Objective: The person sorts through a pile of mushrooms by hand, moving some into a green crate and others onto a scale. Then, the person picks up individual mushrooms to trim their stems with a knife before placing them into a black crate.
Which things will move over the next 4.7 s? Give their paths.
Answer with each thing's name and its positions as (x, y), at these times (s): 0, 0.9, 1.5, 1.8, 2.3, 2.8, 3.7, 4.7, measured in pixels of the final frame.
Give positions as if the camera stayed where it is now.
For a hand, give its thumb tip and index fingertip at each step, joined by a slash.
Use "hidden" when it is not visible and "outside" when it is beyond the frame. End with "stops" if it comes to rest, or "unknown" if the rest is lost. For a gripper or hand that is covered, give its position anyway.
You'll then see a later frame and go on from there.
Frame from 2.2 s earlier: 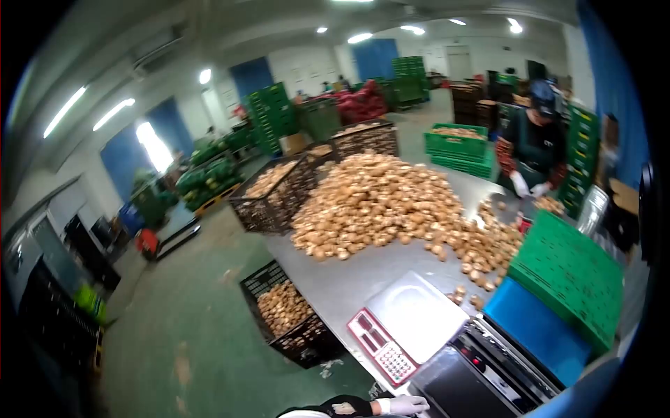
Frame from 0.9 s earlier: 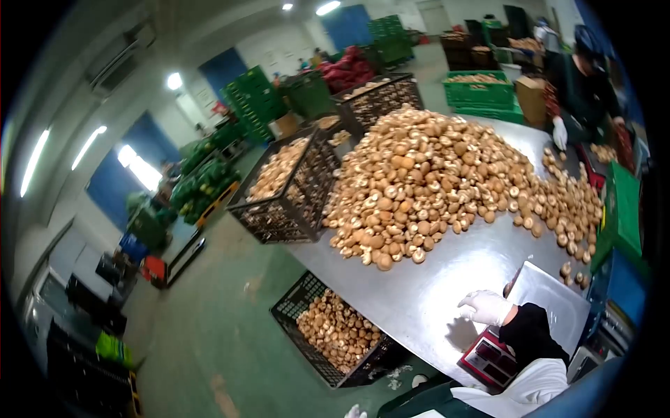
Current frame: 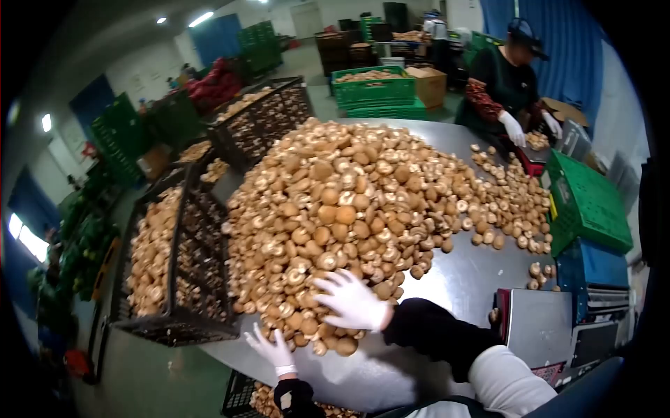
bunch of brown mushrooms: (327, 319) (334, 334) (336, 342) (341, 343) (328, 344) (339, 346) (360, 350) (412, 311)
left hand: (278, 332)/(255, 325) (328, 345)/(308, 333) (283, 348)/(267, 343) (296, 343)/(285, 334) (297, 349)/(289, 339) (300, 348)/(291, 339) (351, 357)/(347, 348) (411, 345)/(413, 332)
right hand: (328, 320)/(318, 296) (405, 301)/(405, 283) (373, 324)/(371, 314) (380, 303)/(374, 285) (332, 336)/(328, 325) (351, 303)/(357, 295) (359, 352)/(357, 333) (444, 298)/(447, 287)

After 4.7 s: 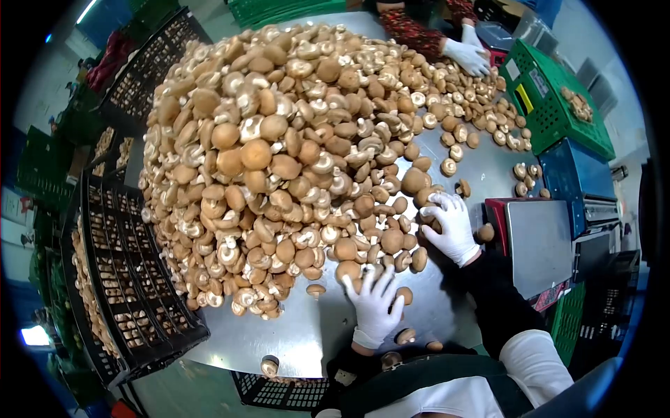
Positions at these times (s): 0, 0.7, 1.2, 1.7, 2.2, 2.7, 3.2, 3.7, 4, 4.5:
bunch of brown mushrooms: (387, 246) (414, 240) (410, 248) (424, 240) (424, 240) (424, 240) (419, 247) (424, 217) (442, 162) (452, 102)
left hand: (399, 296)/(398, 279) (414, 273)/(413, 245) (396, 237)/(392, 211) (374, 357)/(375, 329) (380, 359)/(393, 347) (384, 351)/(359, 321) (400, 346)/(381, 308) (421, 255)/(395, 218) (430, 166)/(416, 146) (462, 86)/(444, 70)
right hand: (426, 227)/(427, 212) (431, 246)/(428, 226) (397, 226)/(389, 193) (484, 293)/(483, 275) (473, 304)/(473, 302) (438, 354)/(447, 316) (420, 352)/(434, 312) (419, 274)/(444, 242) (445, 190)/(474, 176) (474, 96)/(489, 98)

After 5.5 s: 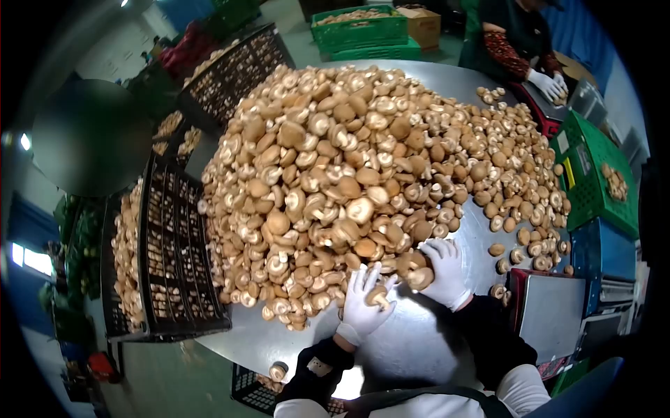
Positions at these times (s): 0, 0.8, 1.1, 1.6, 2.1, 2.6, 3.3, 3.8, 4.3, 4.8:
bunch of brown mushrooms: (403, 270) (386, 307) (392, 305) (394, 310) (408, 311) (394, 314) (416, 327) (432, 332) (429, 320) (420, 327)
left hand: (392, 300)/(392, 277) (361, 343)/(353, 329) (297, 368)/(277, 359) (371, 364)/(362, 348) (361, 376)/(346, 360) (374, 332)/(369, 307) (361, 319)/(350, 292) (402, 322)/(410, 305) (424, 334)/(431, 306) (361, 377)/(348, 337)
right hand: (411, 282)/(421, 245) (400, 328)/(400, 298) (376, 293)/(382, 259) (392, 335)/(393, 315) (347, 349)/(341, 339) (399, 320)/(397, 285) (444, 389)/(449, 363) (451, 321)/(458, 302) (434, 304)/(434, 283) (436, 390)/(446, 363)

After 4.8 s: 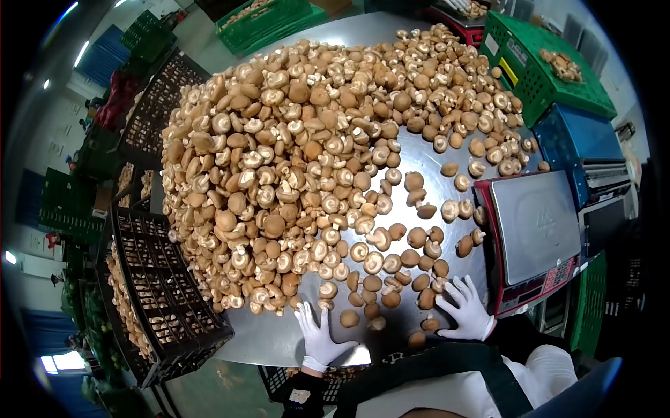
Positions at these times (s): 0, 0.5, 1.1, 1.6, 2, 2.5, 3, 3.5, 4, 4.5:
bunch of brown mushrooms: (396, 272) (410, 256) (426, 201) (412, 185) (429, 120) (435, 72) (420, 63) hidden hidden hidden
small brown mushroom: hidden hidden hidden hidden hidden hidden hidden hidden (442, 46) (432, 178)
left hand: (358, 339)/(328, 304) (408, 288)/(388, 252) (373, 253)/(357, 226) (406, 225)/(379, 186) (426, 146)/(411, 115) (428, 90)/(411, 64) (417, 234)/(421, 214) (401, 259)/(403, 245) (402, 253)/(404, 239) (407, 252)/(395, 232)
right hand: (439, 331)/(437, 301) (412, 302)/(427, 269) (437, 258)/(459, 220) (409, 224)/(441, 191) (430, 139)/(459, 130) (445, 72)/(471, 65) (441, 41)/(438, 40) (431, 52)/(434, 47) (435, 51)/(437, 47) (432, 184)/(428, 169)

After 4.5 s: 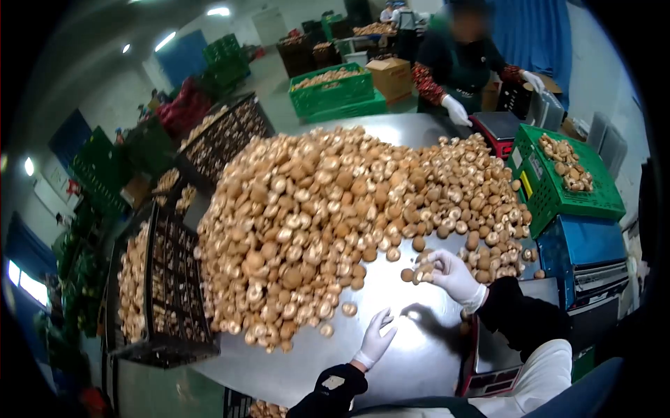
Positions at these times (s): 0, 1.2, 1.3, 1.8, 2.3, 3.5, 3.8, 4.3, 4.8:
handful of brown mushrooms: hidden (288, 325) (286, 328) (286, 328) (286, 328) (288, 328) (308, 333) (325, 340) (331, 342)
left hand: (394, 330)/(389, 311) (266, 350)/(260, 343) (257, 361)/(251, 353) (225, 395)/(217, 388) (234, 393)/(225, 387) (279, 335)/(269, 322) (326, 360)/(315, 344) (327, 348)/(314, 330) (268, 321)/(262, 311)
right hand: (424, 276)/(424, 264) (312, 313)/(308, 302) (312, 323)/(310, 313) (281, 355)/(271, 345) (286, 351)/(282, 348) (288, 344)/(278, 328) (317, 334)/(314, 324) (332, 346)/(324, 327) (326, 331)/(318, 314)

